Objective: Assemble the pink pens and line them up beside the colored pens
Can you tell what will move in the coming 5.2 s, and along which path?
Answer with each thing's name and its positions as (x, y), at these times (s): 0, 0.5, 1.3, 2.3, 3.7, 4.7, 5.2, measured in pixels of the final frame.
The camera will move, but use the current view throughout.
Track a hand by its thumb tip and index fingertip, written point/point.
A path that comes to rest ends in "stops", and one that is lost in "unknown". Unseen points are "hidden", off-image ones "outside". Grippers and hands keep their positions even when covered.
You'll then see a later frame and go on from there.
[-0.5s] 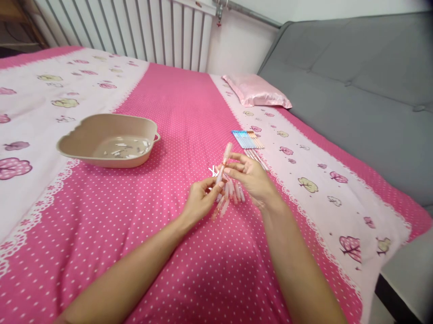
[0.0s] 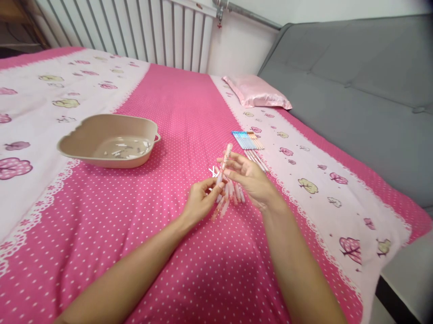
assembled pink pen: (223, 167) (223, 167) (224, 167) (222, 167) (195, 158) (210, 152) (267, 146)
left hand: (226, 183)/(227, 190) (226, 185)/(228, 191) (229, 188)/(230, 197) (228, 188)/(230, 196) (210, 171)/(215, 177) (212, 172)/(213, 174) (212, 172)/(212, 177)
right hand: (222, 171)/(223, 155) (221, 172)/(225, 160) (217, 172)/(217, 163) (220, 168)/(217, 160) (210, 183)/(209, 175) (220, 175)/(221, 172) (264, 163)/(266, 162)

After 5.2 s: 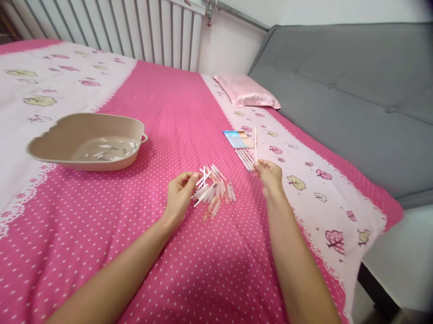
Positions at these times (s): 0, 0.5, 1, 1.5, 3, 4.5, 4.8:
assembled pink pen: (256, 146) (264, 158) (257, 157) stops
left hand: (201, 173)/(202, 179) (198, 173)/(200, 179) (199, 174)/(200, 181) (200, 175)/(200, 183) (195, 172)/(197, 177) (203, 186)/(202, 187) (210, 195)/(206, 193)
right hand: (254, 163)/(256, 161) (265, 171)/(266, 169) (263, 168)/(263, 167) (263, 168)/(262, 166) (263, 170)/(267, 169) (228, 170)/(225, 169) (219, 173)/(213, 168)

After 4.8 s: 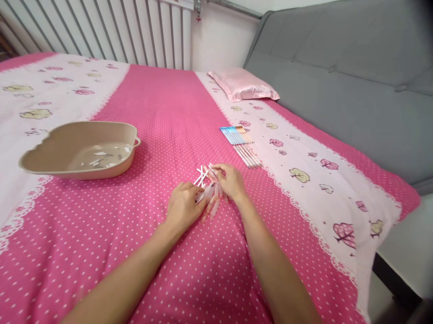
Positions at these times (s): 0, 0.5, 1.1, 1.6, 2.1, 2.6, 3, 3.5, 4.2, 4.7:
translucent pale pink pen front barrel: (204, 193) (204, 192) (201, 191) (197, 181) (187, 172) (192, 178) (194, 178) (195, 179) (190, 172) (174, 170)
white pen refill: hidden hidden (200, 181) (213, 161) (218, 147) (219, 149) (218, 151) (209, 159) (189, 159) (170, 157)
left hand: (207, 196)/(204, 194) (202, 194)/(204, 195) (194, 199)/(193, 197) (194, 188)/(192, 182) (186, 178)/(188, 173) (193, 180)/(193, 176) (194, 182)/(195, 177) (195, 182)/(197, 178) (194, 179)/(193, 173) (177, 175)/(178, 172)
right hand: (216, 172)/(210, 168) (204, 181)/(196, 178) (206, 178)/(202, 178) (225, 165)/(217, 161) (221, 157)/(218, 152) (228, 143)/(215, 140) (225, 144)/(215, 138) (212, 151)/(210, 132) (209, 157)/(203, 134) (193, 184)/(187, 178)

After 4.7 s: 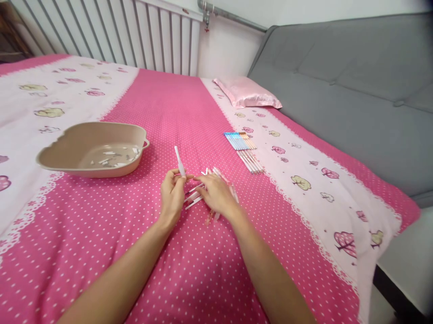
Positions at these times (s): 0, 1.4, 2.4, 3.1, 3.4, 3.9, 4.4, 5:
translucent pale pink pen front barrel: (182, 171) (185, 172) (185, 172) (192, 177) (198, 181) (200, 182) (202, 182) (207, 185)
white pen refill: (179, 159) (183, 161) (183, 161) (190, 166) (199, 170) (201, 170) (204, 170) (212, 174)
pink pen rear barrel: hidden hidden (220, 171) (226, 170) (220, 170) (218, 169) (224, 161) (235, 147)
left hand: (184, 176)/(185, 173) (188, 177)/(189, 174) (188, 177)/(189, 175) (194, 183)/(195, 182) (202, 188)/(202, 186) (203, 188)/(204, 186) (204, 188)/(206, 184) (207, 190)/(209, 186)
right hand: (199, 186)/(193, 180) (213, 182)/(214, 178) (215, 181)/(214, 181) (226, 171)/(223, 176) (217, 170)/(218, 175) (214, 168)/(217, 174) (222, 164)/(222, 165) (228, 151)/(225, 152)

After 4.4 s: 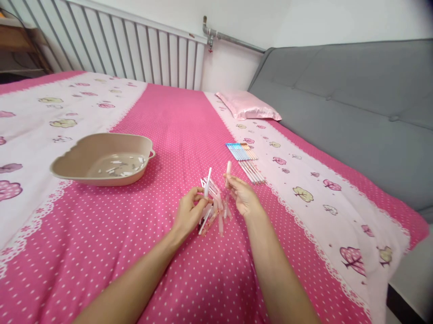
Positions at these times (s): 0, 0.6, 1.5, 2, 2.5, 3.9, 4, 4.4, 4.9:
translucent pale pink pen front barrel: (206, 192) (211, 195) (213, 194) stops
white pen refill: (208, 180) (216, 184) hidden hidden hidden hidden hidden hidden hidden
pink pen rear barrel: (228, 172) (238, 160) (225, 168) stops
left hand: (208, 198)/(209, 194) (211, 200)/(213, 197) (212, 202)/(214, 196) (211, 201)/(214, 196) (211, 201)/(215, 196) (214, 199)/(217, 195) (215, 199)/(218, 197) stops
right hand: (225, 175)/(226, 175) (232, 163)/(229, 163) (222, 174)/(216, 167) (219, 175)/(213, 168) (217, 178)/(213, 169) (215, 179)/(215, 170) (216, 180)/(216, 171) (219, 182)/(215, 169) (215, 183)/(217, 172)

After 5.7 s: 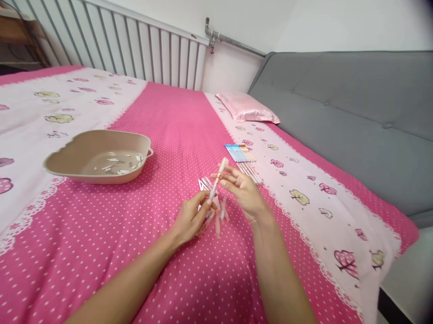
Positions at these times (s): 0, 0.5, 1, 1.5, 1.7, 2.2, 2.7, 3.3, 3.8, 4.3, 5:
right hand: (219, 180)/(217, 166) (216, 182)/(218, 169) (216, 181)/(218, 168) (216, 182)/(217, 168) (215, 182)/(217, 169) (215, 181)/(217, 167) (215, 182)/(217, 169) (216, 181)/(216, 166) (214, 182)/(217, 170) (214, 180)/(214, 167) (209, 184)/(216, 170)

